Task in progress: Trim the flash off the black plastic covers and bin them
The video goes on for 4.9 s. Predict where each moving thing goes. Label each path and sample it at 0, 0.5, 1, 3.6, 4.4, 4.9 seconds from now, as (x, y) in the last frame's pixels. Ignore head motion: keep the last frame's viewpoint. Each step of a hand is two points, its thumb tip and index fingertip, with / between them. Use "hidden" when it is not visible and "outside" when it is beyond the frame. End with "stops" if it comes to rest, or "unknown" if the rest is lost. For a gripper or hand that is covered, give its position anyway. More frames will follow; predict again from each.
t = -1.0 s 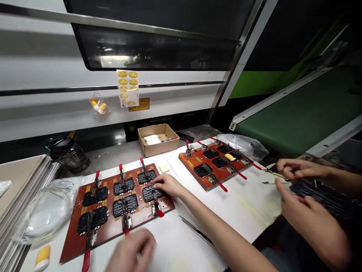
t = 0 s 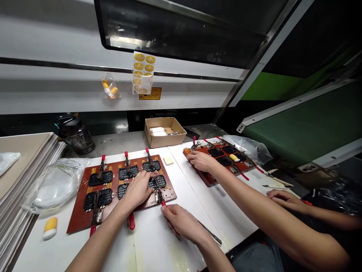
black plastic cover: (127, 190) (127, 190) (127, 190) hidden (122, 254) (116, 258)
metal utility knife: (206, 230) (206, 230) (206, 230) (196, 217) outside outside
red-handled toggle clamp: (131, 217) (131, 217) (130, 211) (129, 201) stops
left hand: (151, 187)/(153, 178) (126, 179)/(136, 172) (121, 193)/(126, 183) unknown
right hand: (162, 205)/(171, 221) (162, 207)/(166, 220) (127, 221)/(130, 231) (190, 214)/(194, 217) (120, 271)/outside outside

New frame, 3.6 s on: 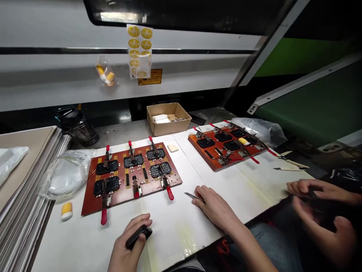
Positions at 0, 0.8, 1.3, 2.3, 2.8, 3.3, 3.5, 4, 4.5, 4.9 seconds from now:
black plastic cover: hidden (131, 235) (126, 238) (118, 251) (112, 245) (117, 262) (115, 258) (118, 259) (113, 264) (124, 257)
metal utility knife: (203, 201) (144, 252) (139, 256) (152, 225) (147, 227) (144, 230) (130, 268) outside (147, 235) (145, 251)
right hand: (197, 198)/(201, 201) (131, 250)/(136, 265) (125, 252)/(131, 268) (142, 222)/(149, 240) (129, 232)/(133, 222) (129, 241)/(126, 242) (119, 267)/outside (158, 195)/(148, 219) (140, 234)/(145, 255) (124, 259)/(122, 244)

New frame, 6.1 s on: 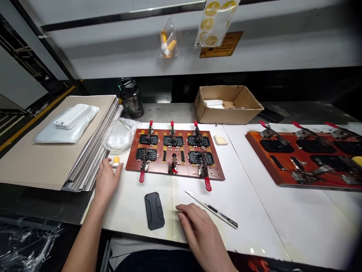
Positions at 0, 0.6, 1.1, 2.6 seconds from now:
yellow and white stamp: (116, 162) (177, 210) (155, 210) (162, 204)
left hand: (120, 165)/(113, 162) (156, 227)/(153, 199) (155, 222)/(151, 190) (155, 222)/(151, 191)
right hand: (183, 215)/(178, 210) (169, 213)/(168, 210) (160, 216)/(155, 210) (163, 211)/(160, 205)

